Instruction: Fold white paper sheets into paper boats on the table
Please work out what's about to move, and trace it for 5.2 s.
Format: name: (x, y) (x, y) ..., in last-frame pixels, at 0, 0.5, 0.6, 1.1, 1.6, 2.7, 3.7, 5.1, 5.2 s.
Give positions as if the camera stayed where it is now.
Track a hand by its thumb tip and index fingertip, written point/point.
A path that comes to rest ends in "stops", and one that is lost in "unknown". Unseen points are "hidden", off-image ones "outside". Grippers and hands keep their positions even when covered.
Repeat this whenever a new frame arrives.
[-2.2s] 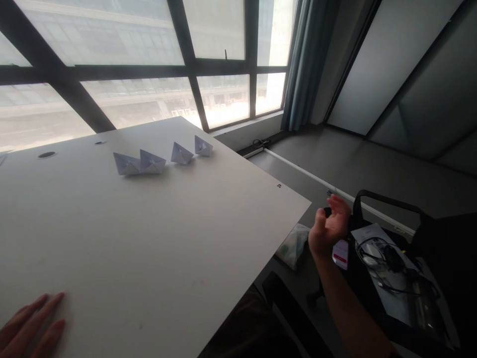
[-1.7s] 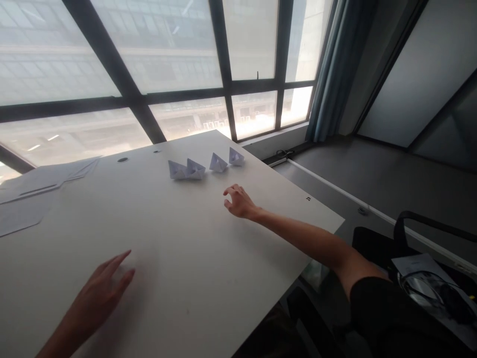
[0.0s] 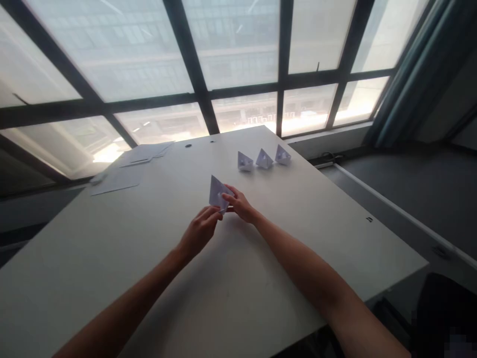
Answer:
white origami paper: (218, 195) (220, 213) (221, 212) (225, 214) (226, 211) (230, 206) (224, 217) (229, 209) (230, 207)
left hand: (218, 218)/(224, 222) (193, 216)/(197, 209) (201, 223)/(202, 211) (219, 237)/(217, 221) (231, 243)/(224, 224) (211, 213)/(214, 212) (205, 197)/(208, 201) (211, 199)/(207, 193) (207, 200)/(204, 194)
right hand: (222, 194)/(221, 185) (227, 202)/(226, 209) (228, 202)/(228, 209) (232, 202)/(228, 208) (233, 198)/(228, 203) (239, 196)/(237, 203) (234, 197)/(232, 202) (255, 186)/(254, 188) (257, 185)/(257, 188)

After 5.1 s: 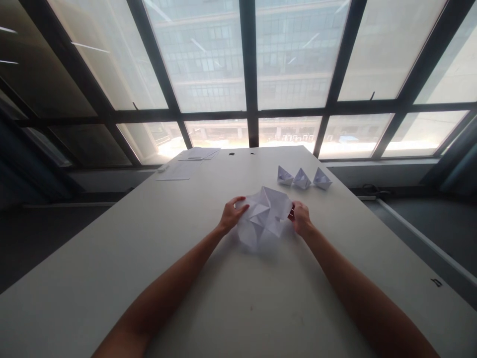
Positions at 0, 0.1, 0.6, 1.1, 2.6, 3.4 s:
white origami paper: (263, 219) (265, 217) (260, 244) (248, 245) (205, 255) (205, 255)
white origami paper: (284, 177) (284, 177) (284, 177) (284, 177) (283, 175) (254, 213)
left hand: (250, 205)/(246, 199) (246, 204)/(243, 198) (256, 223)/(263, 216) (253, 234)/(253, 218) (248, 203)/(251, 209) (258, 202)/(259, 203)
right hand: (292, 202)/(290, 204) (293, 202)/(293, 204) (284, 206)/(282, 206) (268, 230)/(267, 217) (287, 181)/(282, 179) (261, 207)/(258, 208)

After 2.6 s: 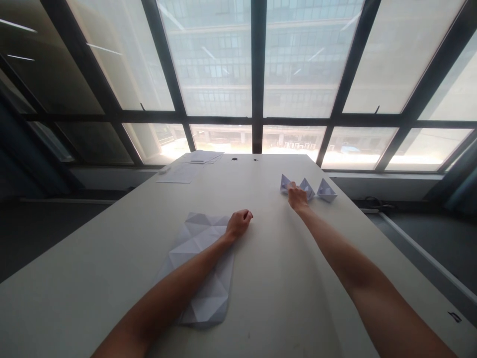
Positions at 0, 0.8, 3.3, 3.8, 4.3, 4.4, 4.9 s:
white origami paper: (288, 185) (257, 227) (254, 210) (268, 215) (265, 218) (264, 221) (260, 220)
left hand: (250, 213)/(253, 219) (260, 213)/(261, 214) (256, 214)/(258, 212) (266, 220)/(262, 227) (260, 217)/(264, 215) (258, 214)/(264, 218) (255, 213)/(261, 215)
right hand: (291, 192)/(286, 189) (264, 220)/(260, 220) (269, 196)/(266, 198) (273, 207)/(275, 198) (280, 210)/(286, 200) (277, 211)/(278, 210) (272, 218)/(271, 217)

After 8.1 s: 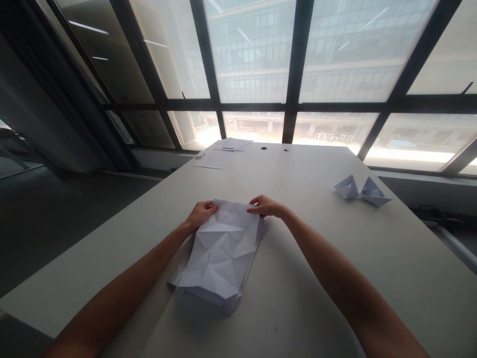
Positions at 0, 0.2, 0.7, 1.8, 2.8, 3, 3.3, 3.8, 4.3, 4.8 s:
white origami paper: (222, 252) (225, 253) (228, 251) (251, 251) (264, 245) stops
white origami paper: (347, 188) (347, 188) (347, 188) (347, 188) (295, 197) (278, 210) (280, 218) (287, 228) (286, 224) (291, 230)
left hand: (223, 207)/(223, 206) (224, 210)/(224, 211) (224, 209)/(222, 211) (268, 209)/(265, 213) (282, 200)/(282, 194) (281, 199)/(281, 196) (286, 206)/(285, 202) (296, 217)/(293, 215) (293, 209)/(292, 213) (296, 218)/(303, 211)
right hand: (246, 210)/(249, 211) (255, 215)/(257, 209) (232, 304)/(234, 278) (242, 308)/(238, 304) (309, 203)/(304, 205) (283, 226)/(278, 229) (297, 213)/(295, 207) (297, 214)/(295, 225) (298, 215)/(297, 210) (299, 213)/(300, 218)

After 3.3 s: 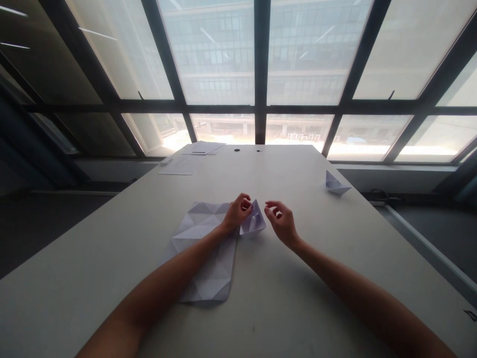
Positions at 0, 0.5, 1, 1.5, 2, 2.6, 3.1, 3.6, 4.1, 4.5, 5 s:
white origami paper: (253, 220) (261, 228) (259, 225) (266, 230) (270, 218) (269, 211) (274, 201) (277, 197) (278, 186) (261, 198) (210, 235)
left hand: (255, 207)/(254, 203) (264, 216)/(263, 215) (261, 210)/(261, 214) (264, 218)/(271, 210) (258, 209)/(252, 187) (254, 200)/(256, 197) (249, 195)/(250, 194) unknown
right hand: (264, 212)/(263, 207) (266, 214)/(265, 225) (267, 215)/(265, 210) (268, 213)/(270, 217) (284, 200)/(283, 205) (289, 196)/(287, 200) (303, 190)/(301, 193) (301, 190)/(300, 191) (296, 193)/(296, 198) (288, 194)/(286, 194) (240, 204)/(246, 205)

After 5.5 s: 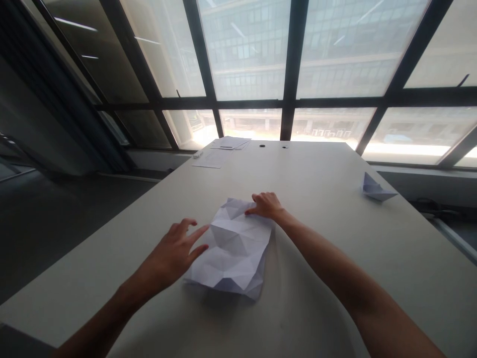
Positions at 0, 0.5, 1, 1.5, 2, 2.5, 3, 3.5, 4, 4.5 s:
white origami paper: (376, 190) (376, 190) (376, 190) (364, 187) (284, 208) (292, 221) (293, 218) (295, 214) (301, 214) (296, 220)
left hand: (208, 248)/(212, 230) (241, 223)/(246, 214) (286, 197)/(288, 202) (280, 193)/(282, 197) (285, 193)/(289, 195) (295, 208)/(295, 205) (294, 205)/(295, 205) (279, 191)/(279, 190) (289, 201)/(277, 181) (296, 205)/(296, 208)
right hand: (245, 210)/(255, 202) (240, 261)/(242, 232) (285, 217)/(283, 215) (366, 195)/(365, 197) (295, 208)/(292, 203) (303, 207)/(298, 215) (304, 213)/(294, 209) (313, 203)/(305, 202) (317, 201)/(312, 200) (307, 204)/(314, 204)

